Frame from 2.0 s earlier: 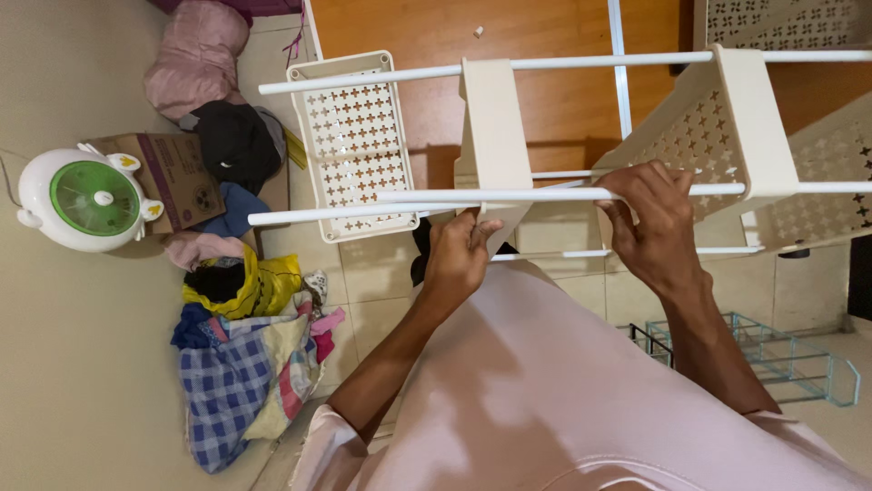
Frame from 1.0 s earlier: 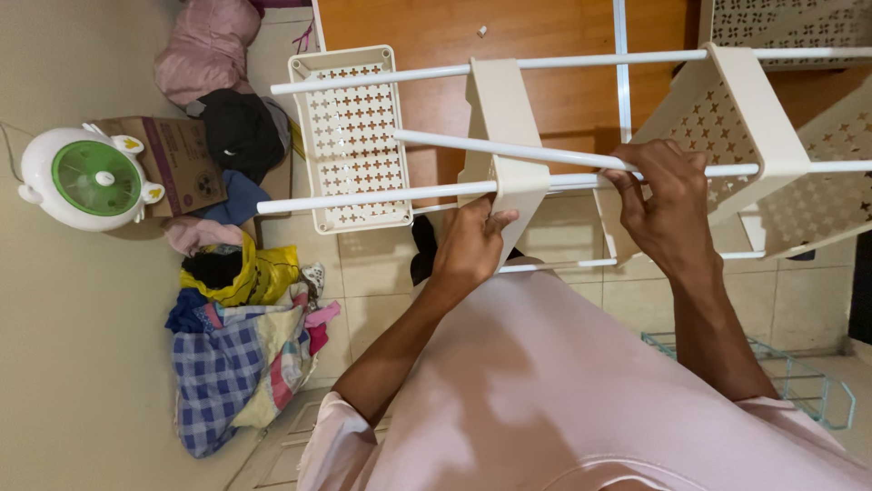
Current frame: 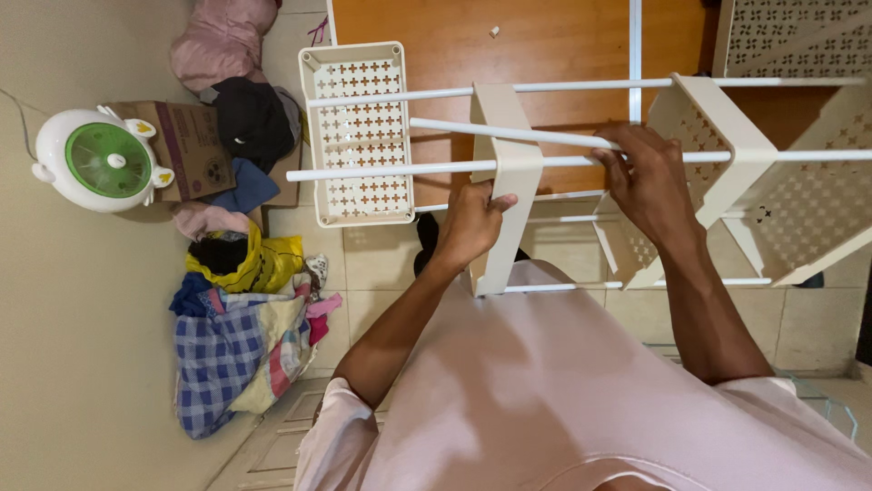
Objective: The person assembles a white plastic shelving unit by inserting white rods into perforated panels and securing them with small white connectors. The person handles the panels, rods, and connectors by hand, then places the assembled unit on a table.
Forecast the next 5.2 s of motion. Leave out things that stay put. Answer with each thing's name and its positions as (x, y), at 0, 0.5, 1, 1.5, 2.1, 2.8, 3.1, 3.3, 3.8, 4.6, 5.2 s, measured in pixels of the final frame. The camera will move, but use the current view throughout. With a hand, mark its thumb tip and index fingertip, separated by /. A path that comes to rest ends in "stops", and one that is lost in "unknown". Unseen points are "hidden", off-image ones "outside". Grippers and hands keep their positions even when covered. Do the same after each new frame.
white plastic shelving unit with perforated trays: (670, 170) (670, 164) (672, 161) (688, 158) (700, 155) (705, 169) (701, 187) (703, 188) (702, 189) (707, 192) (713, 184)
white rod: (515, 134) (509, 108) (506, 85) (527, 68) (536, 50) (503, 64) (446, 156) (431, 188) (420, 225) (418, 226) (424, 209)
left hand: (514, 194)/(509, 197) (513, 167)/(507, 184) (509, 146)/(506, 165) (531, 129)/(524, 151) (539, 115)/(534, 133) (543, 121)/(511, 115) (527, 186)/(515, 149) (525, 225)/(514, 230) (517, 261)/(505, 267) (527, 267)/(525, 265) (538, 261)/(542, 257)
right hand: (594, 149)/(599, 138) (581, 121)/(588, 107) (579, 94)/(584, 83) (599, 80)/(607, 69) (608, 63)/(615, 61) (584, 89)/(588, 84) (530, 171)/(528, 167) (509, 199)/(509, 189) (501, 225)/(501, 215) (494, 229)/(498, 217) (502, 219)/(509, 205)

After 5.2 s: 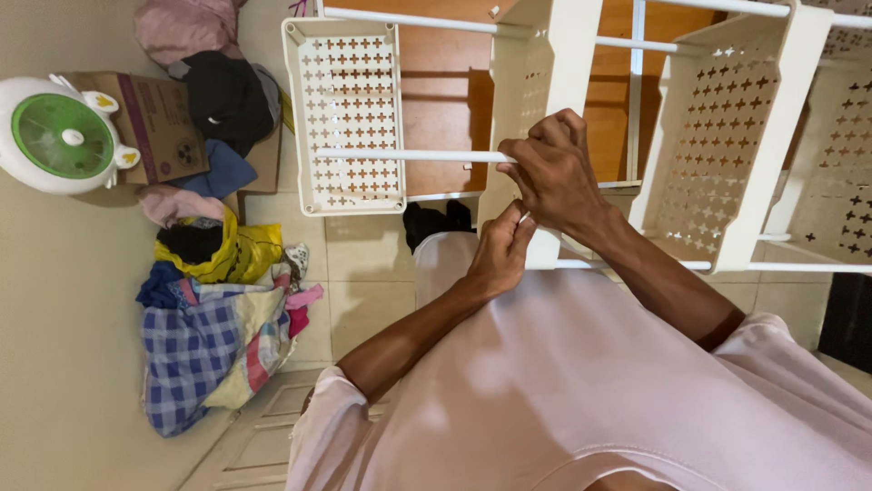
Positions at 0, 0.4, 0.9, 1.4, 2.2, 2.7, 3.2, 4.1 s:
white plastic shelving unit with perforated trays: (719, 130) (734, 124) (731, 127) (723, 128) (732, 142) (751, 146) (756, 165) (771, 79)
white rod: (416, 155) (428, 181) (429, 172) (483, 198) (501, 184) (505, 167) (508, 147) outside
left hand: (534, 217)/(538, 213) (546, 216)/(538, 229) (549, 209)/(538, 227) (541, 198)/(530, 216) (522, 194)/(524, 210) (524, 173)/(526, 182) (525, 152)/(527, 152) outside
right hand: (497, 169)/(505, 153) (510, 176)/(516, 160) (506, 167)/(516, 152) (575, 236)/(584, 237) (598, 232)/(609, 231) (614, 219)/(626, 220) (623, 205)/(630, 207) (635, 1)/(654, 0)

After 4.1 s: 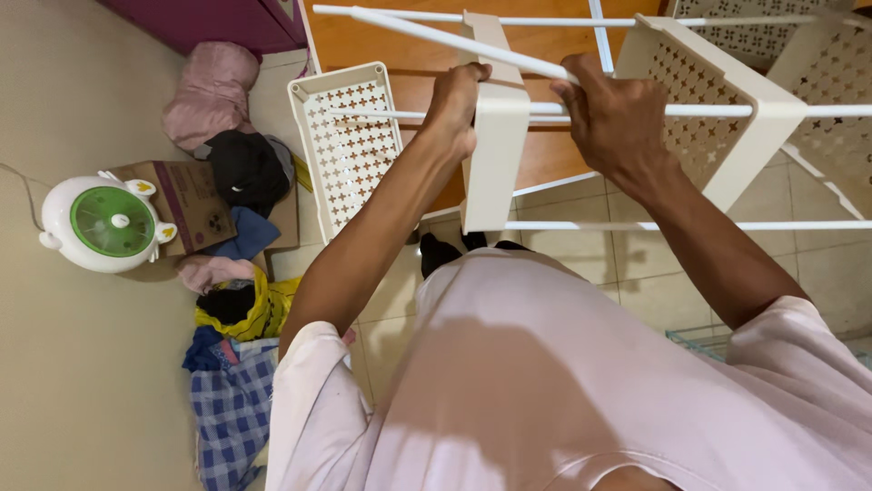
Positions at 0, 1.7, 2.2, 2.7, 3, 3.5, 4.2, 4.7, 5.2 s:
white plastic shelving unit with perforated trays: (695, 116) (708, 77) (700, 84) (700, 98) (691, 103) (664, 97) (619, 89) (611, 89) (605, 93)
white rod: (463, 44) hidden hidden hidden (426, 57) (412, 89) (400, 96) (409, 105) (411, 122)
left hand: (487, 65)/(497, 73) (561, 15)/(575, 29) (542, 38)/(559, 63) (549, 84)/(555, 105) (542, 107)/(542, 97) (502, 107)/(491, 81) (450, 99)/(466, 65) (463, 111)/(474, 76) (459, 127)/(470, 93)
right hand: (552, 82)/(569, 77) outside/(663, 14) unknown

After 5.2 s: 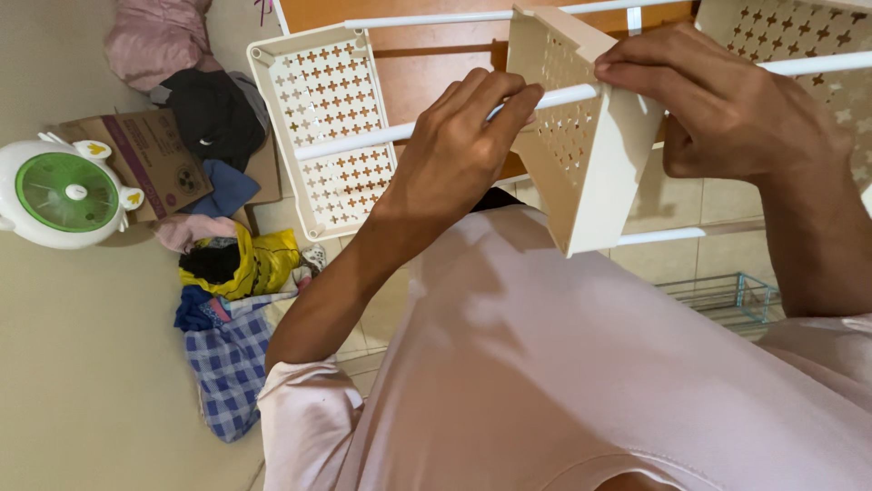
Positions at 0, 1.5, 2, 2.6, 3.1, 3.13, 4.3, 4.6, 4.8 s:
white plastic shelving unit with perforated trays: (729, 109) (715, 108) (682, 110) (619, 105) (580, 96) stops
white rod: (447, 123) (426, 110) (433, 109) (424, 79) hidden hidden hidden hidden hidden
white rod: hidden hidden hidden hidden (351, 138) (351, 138) (408, 123) (405, 125) (386, 132)
left hand: (508, 128)/(531, 88) (510, 120)/(513, 81) (398, 146)/(379, 95) (354, 186)/(306, 152) (353, 194)/(305, 163) (357, 192)/(312, 163) (421, 169)/(414, 166) (421, 178)/(411, 174) (407, 193)/(395, 188)
right hand: (669, 103)/(609, 72) (632, 96)/(601, 78) (593, 116)/(596, 74) (521, 134)/(516, 90) (455, 243)/(438, 193) (454, 246)/(435, 195) (424, 195)/(401, 151) (423, 190)/(401, 150) (424, 180)/(404, 141)

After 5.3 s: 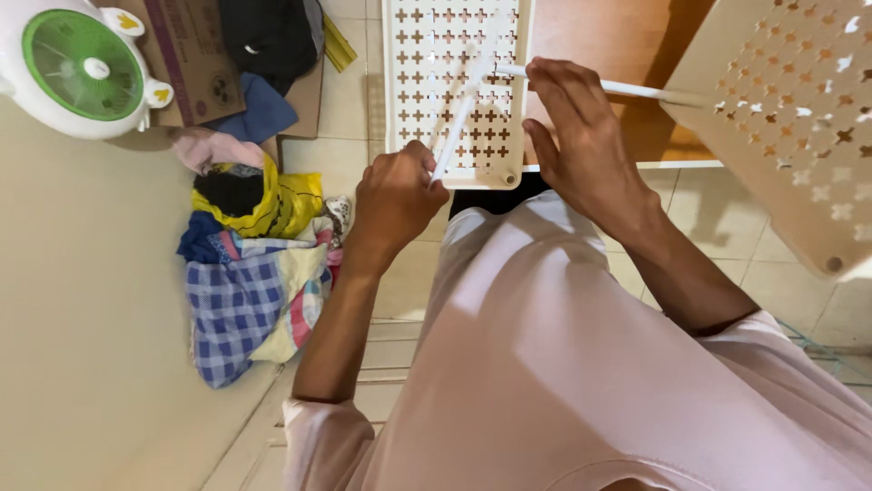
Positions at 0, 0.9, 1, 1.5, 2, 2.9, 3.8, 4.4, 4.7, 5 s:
white plastic shelving unit with perforated trays: (790, 109) (790, 109) (790, 109) (839, 228) (853, 214) outside outside outside outside outside
white rod: (466, 102) (530, 196) (532, 205) (576, 229) (620, 229) (644, 220) (641, 227) (634, 233) stops
left hand: (434, 182)/(428, 167) (441, 212)/(442, 193) (445, 212)/(447, 192) (473, 224)/(482, 204) (523, 224)/(534, 205) (545, 216)/(559, 196) (562, 221)/(560, 201) (570, 234)/(569, 213) (575, 234)/(573, 215) (578, 237)/(574, 211)
right hand: (529, 126)/(531, 71) (629, 196)/(626, 179) (631, 209)/(628, 192) (666, 257)/(677, 250) (696, 255)/(723, 251) (729, 240)/(753, 236) (725, 244)/(766, 230) (725, 249)/(749, 246) (721, 249)/(746, 248) (713, 251)/(748, 243)

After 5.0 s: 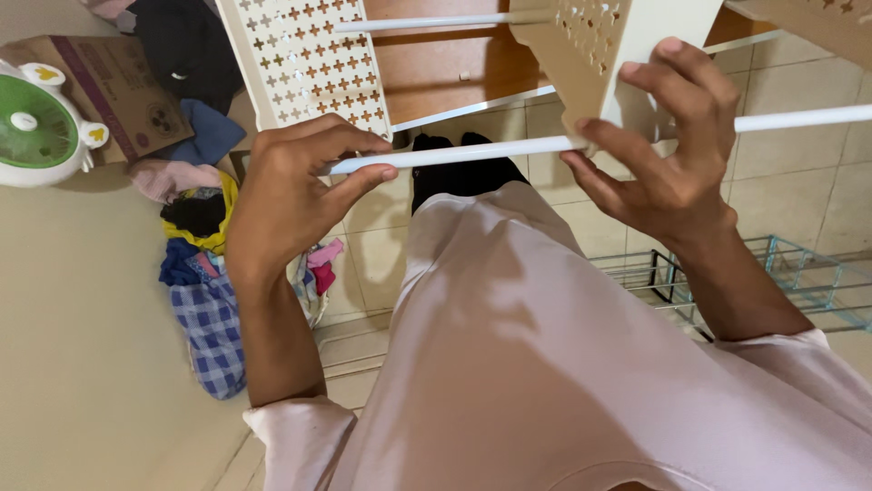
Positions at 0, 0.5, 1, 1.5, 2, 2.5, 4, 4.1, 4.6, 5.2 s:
white plastic shelving unit with perforated trays: (688, 48) (684, 57) (681, 57) (673, 43) (662, 27) (667, 19) (663, 12) (659, 15) (670, 12) (677, 8)
white rod: (456, 154) (448, 166) (443, 175) (444, 175) (442, 174) (446, 178) (440, 159) (441, 158) (434, 154) (438, 151)
left hand: (393, 172)/(380, 144) (391, 188)/(375, 142) (390, 194)/(389, 163) (382, 196)/(387, 176) (381, 195)/(386, 176) (384, 195)/(386, 174) (379, 179)/(379, 160) (379, 178)/(380, 160) (377, 175)/(366, 151) (383, 178)/(367, 143)
right hand: (567, 151)/(586, 131) (554, 173)/(599, 102) (567, 152)/(594, 87) (605, 113)/(600, 61) (603, 109)/(595, 62) (596, 102)/(593, 62) (594, 85)/(587, 26) (592, 84)/(585, 27) (596, 83)/(593, 33) (601, 85)/(596, 40)

